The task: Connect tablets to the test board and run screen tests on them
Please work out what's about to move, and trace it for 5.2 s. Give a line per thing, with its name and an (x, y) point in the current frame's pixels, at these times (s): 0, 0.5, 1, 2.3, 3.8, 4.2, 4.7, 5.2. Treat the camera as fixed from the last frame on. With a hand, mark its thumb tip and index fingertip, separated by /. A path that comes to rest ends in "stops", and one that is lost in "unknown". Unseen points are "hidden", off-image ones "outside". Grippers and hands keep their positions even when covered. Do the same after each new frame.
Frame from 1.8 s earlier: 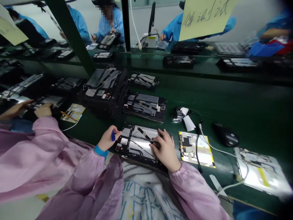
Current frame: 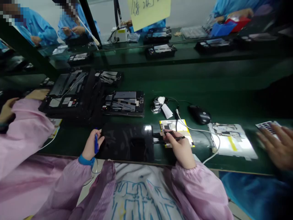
black tablet: (127, 142) (124, 133) stops
blue pen: (96, 144) (162, 135) (162, 132) (162, 133) (160, 139) stops
left hand: (104, 136)/(97, 136) (166, 132)/(163, 132) (162, 130)/(162, 130) (163, 131)/(164, 130) (161, 134)/(161, 135) stops
right hand: (166, 132)/(163, 131) (170, 132)/(169, 132) (168, 139)/(166, 132) (168, 139)/(164, 131) (173, 138)/(169, 134) (173, 139)/(168, 135) stops

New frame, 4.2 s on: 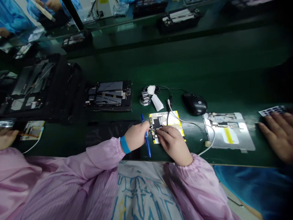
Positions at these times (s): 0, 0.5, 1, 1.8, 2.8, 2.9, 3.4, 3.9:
black tablet: (110, 131) (110, 131) (110, 131) (110, 131) (115, 140) (114, 140) (115, 142) (115, 145)
blue pen: (146, 136) (147, 136) (145, 136) (145, 136) (84, 139) (82, 139) (78, 141) (80, 143)
left hand: (146, 131)/(147, 133) (147, 131)/(148, 132) (146, 131)/(146, 132) (147, 131)/(145, 132) (90, 136)/(84, 137) (89, 136)/(82, 136) (86, 131)/(82, 135) (86, 133)/(83, 138)
right hand: (159, 136)/(155, 131) (157, 137)/(153, 131) (157, 136)/(153, 132) (157, 136)/(152, 130) (162, 127)/(159, 118) (162, 127)/(160, 117) (120, 160)/(117, 146) (105, 166)/(96, 159)

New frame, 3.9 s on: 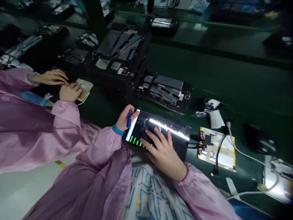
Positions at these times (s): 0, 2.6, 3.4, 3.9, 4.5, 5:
black tablet: (157, 136) (162, 139) (158, 136) stops
clear protective film: hidden hidden (210, 144) (241, 123) (178, 145) (162, 154)
left hand: (140, 111)/(133, 115) (140, 118)/(130, 117) (140, 112)/(131, 112) (142, 111)/(132, 111) (141, 111)/(132, 111) (139, 109)/(132, 111)

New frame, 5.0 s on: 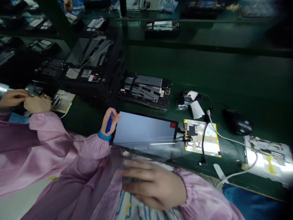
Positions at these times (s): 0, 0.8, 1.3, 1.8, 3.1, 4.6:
black tablet: (145, 136) (143, 136) (144, 136) (144, 134) (143, 133) (142, 129)
blue pen: (110, 122) (108, 121) (108, 121) (108, 122) (108, 120) (109, 115)
white USB cable: (240, 144) (240, 144) (240, 144) (240, 144) (251, 146) (249, 145)
clear protective film: (144, 156) (144, 136) hidden hidden hidden hidden
left hand: (120, 113)/(115, 116) (117, 114)/(115, 117) (118, 116)/(114, 118) (118, 115)/(114, 117) (118, 112)/(115, 116) (125, 108)/(114, 110)
right hand: (138, 192)/(123, 183) (174, 149)/(174, 148) (169, 151)/(176, 130) (172, 151)/(178, 131) (211, 121)/(213, 122) (186, 139)/(183, 145)

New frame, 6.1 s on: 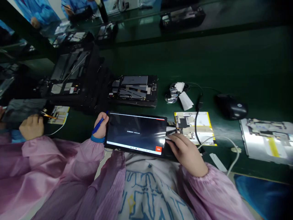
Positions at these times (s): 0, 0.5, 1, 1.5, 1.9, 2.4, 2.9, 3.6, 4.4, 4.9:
white USB cable: (215, 137) (216, 136) (217, 134) (222, 132) (255, 141) (222, 139) (219, 143) (219, 143) (220, 140) (219, 137)
black USB adapter cable: (196, 122) (196, 122) (196, 122) (196, 122) (198, 122) (172, 115) (173, 114) (181, 113) (179, 112) (178, 115)
right hand: (168, 142)/(166, 138) (168, 145)/(166, 138) (167, 145)/(166, 138) (180, 142)/(178, 136) (201, 143)/(214, 149) (169, 132)/(172, 134) (170, 131)/(172, 130) (169, 132)/(173, 134) (169, 139)/(172, 142) (167, 140)/(165, 138)

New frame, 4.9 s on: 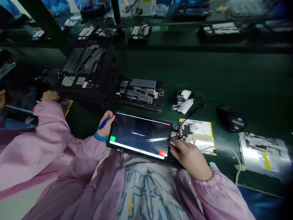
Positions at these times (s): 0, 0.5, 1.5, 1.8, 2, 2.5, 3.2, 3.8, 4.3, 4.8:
blue pen: (105, 122) (106, 121) (107, 122) (106, 122) (106, 123) (100, 122) stops
white USB cable: (220, 146) (267, 153) (251, 149) stops
black USB adapter cable: (184, 121) (194, 124) (198, 119) stops
right hand: (172, 144)/(169, 141) (212, 122)/(257, 112) (148, 156)/(150, 147) (148, 157)/(144, 149) (149, 160)/(154, 142) unknown

